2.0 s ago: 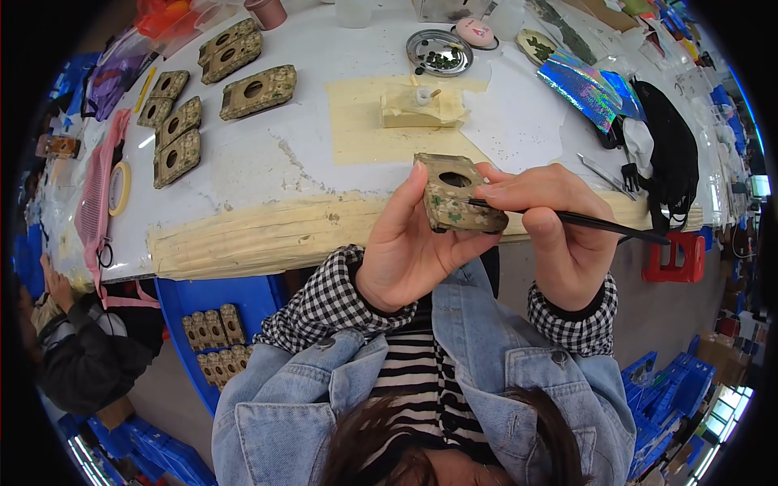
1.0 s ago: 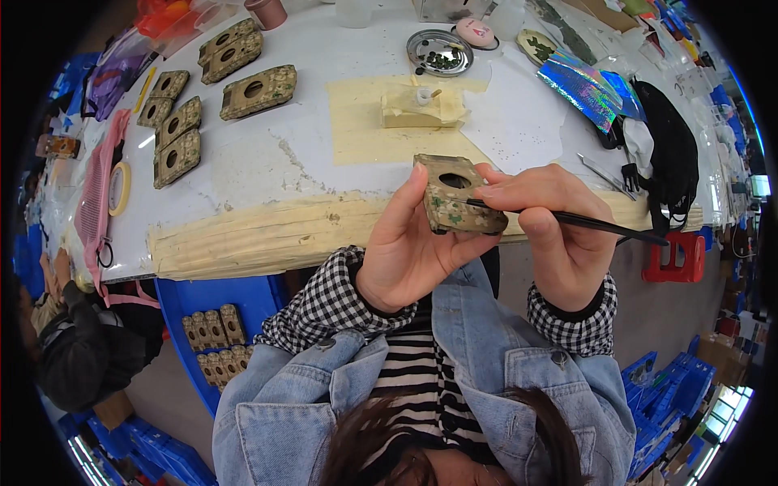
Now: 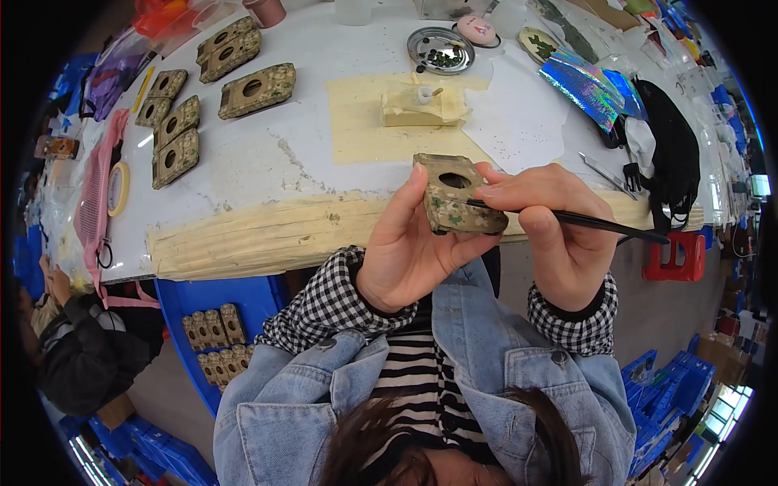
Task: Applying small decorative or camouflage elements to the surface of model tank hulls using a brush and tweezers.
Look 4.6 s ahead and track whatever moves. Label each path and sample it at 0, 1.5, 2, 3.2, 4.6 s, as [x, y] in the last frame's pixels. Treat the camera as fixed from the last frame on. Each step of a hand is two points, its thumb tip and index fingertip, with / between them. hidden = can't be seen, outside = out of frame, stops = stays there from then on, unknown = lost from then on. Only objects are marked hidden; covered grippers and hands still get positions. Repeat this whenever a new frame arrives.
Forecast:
camouflage model tank hull: hidden [415, 190] [416, 192] [390, 180] [394, 181]
black tweezers: [569, 217] [524, 307] [523, 305] [527, 159] [531, 136]
thin yellow-handled applicator brush: [435, 91] hidden hidden [454, 112] [466, 95]
right hand: [513, 213]/[499, 196] [474, 307]/[486, 262] [474, 306]/[478, 263] [469, 131]/[475, 108] [482, 86]/[486, 83]

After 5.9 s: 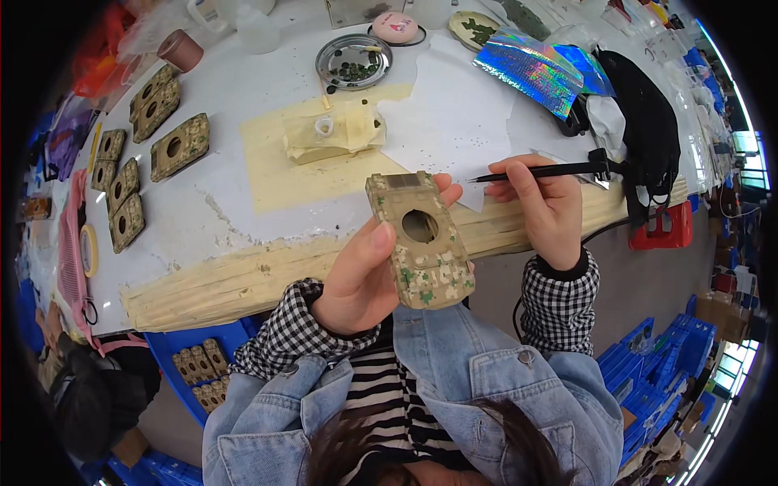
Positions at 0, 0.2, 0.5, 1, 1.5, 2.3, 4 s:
camouflage model tank hull: [419, 238] [419, 239] [419, 239] [418, 240] [413, 225] [411, 216] hidden
black tweezers: [542, 171] [540, 171] [539, 171] [539, 171] [558, 173] [534, 229] [530, 236]
left hand: [383, 216]/[433, 174] [383, 220]/[433, 171] [384, 221]/[435, 173] [383, 223]/[434, 175] [364, 192]/[434, 180] [353, 191]/[428, 181] unknown
right hand: [515, 165]/[497, 168] [514, 165]/[496, 168] [510, 164]/[494, 167] [511, 164]/[495, 169] [548, 160]/[514, 161] [499, 230]/[467, 216] [494, 239]/[463, 220]

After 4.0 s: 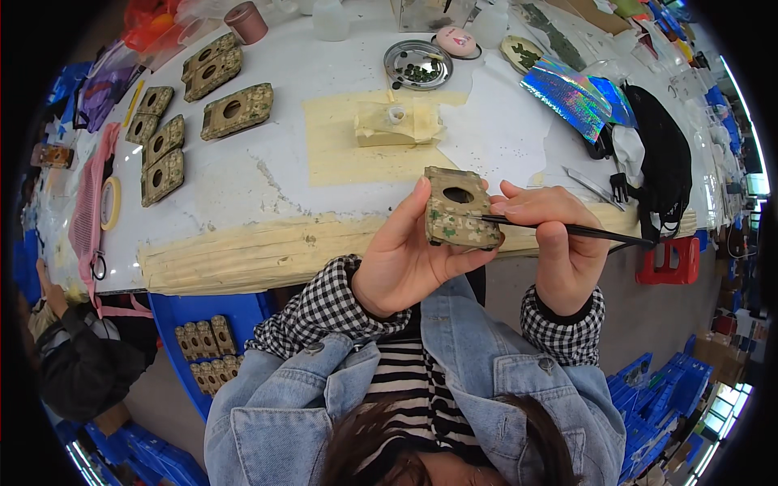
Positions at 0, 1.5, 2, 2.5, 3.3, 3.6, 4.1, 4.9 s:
camouflage model tank hull: hidden hidden [460, 207] [458, 208] [456, 210] [422, 226] [342, 217] [340, 191]
black tweezers: [568, 227] hidden [565, 229] [565, 229] [583, 213] [566, 189] [557, 189] [447, 138]
thin yellow-handled applicator brush: [391, 96] [391, 96] [391, 96] [391, 96] [391, 96] [391, 96] [391, 96] [410, 108]

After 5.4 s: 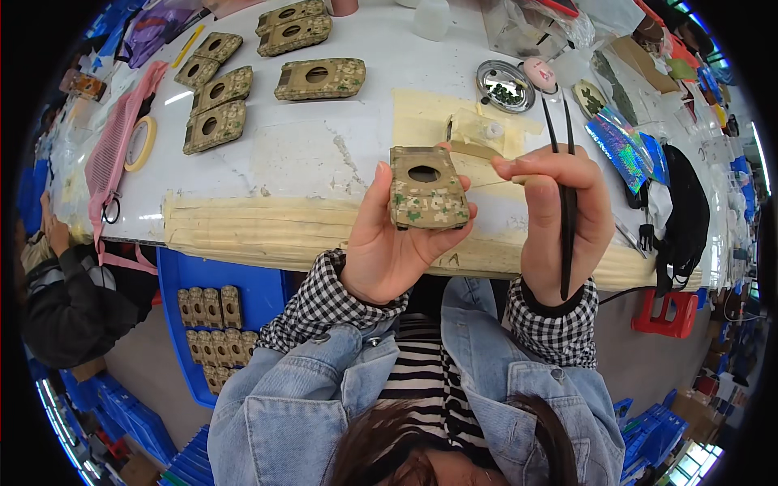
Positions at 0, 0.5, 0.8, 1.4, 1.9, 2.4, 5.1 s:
camouflage model tank hull: [426, 187] [429, 188] [429, 187] [428, 188] [419, 192] [465, 230] [513, 227]
black tweezers: [565, 194] [547, 188] [545, 189] [582, 165] [548, 155] [606, 220] [591, 172]
thin yellow-handled applicator brush: [513, 180] [499, 177] [497, 176] [537, 128] [510, 118] [485, 110] [485, 110]
right hand: [524, 176]/[526, 159] [514, 173]/[504, 161] [511, 173]/[502, 161] [555, 125]/[555, 124] [524, 132]/[532, 119] [588, 208]/[588, 185] [576, 166]/[557, 172]

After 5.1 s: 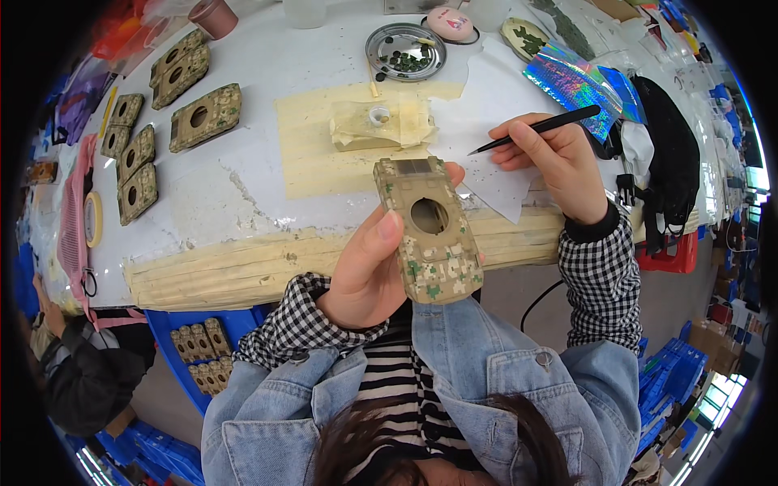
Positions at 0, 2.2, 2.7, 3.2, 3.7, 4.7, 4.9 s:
camouflage model tank hull: [428, 228] [427, 228] [426, 229] [425, 229] [423, 230] [418, 232] [413, 236]
black tweezers: [537, 128] [539, 188] [541, 186] [543, 184] [542, 185] [547, 223] [558, 216]
right hand: [515, 125]/[495, 136] [504, 189]/[501, 166] unknown

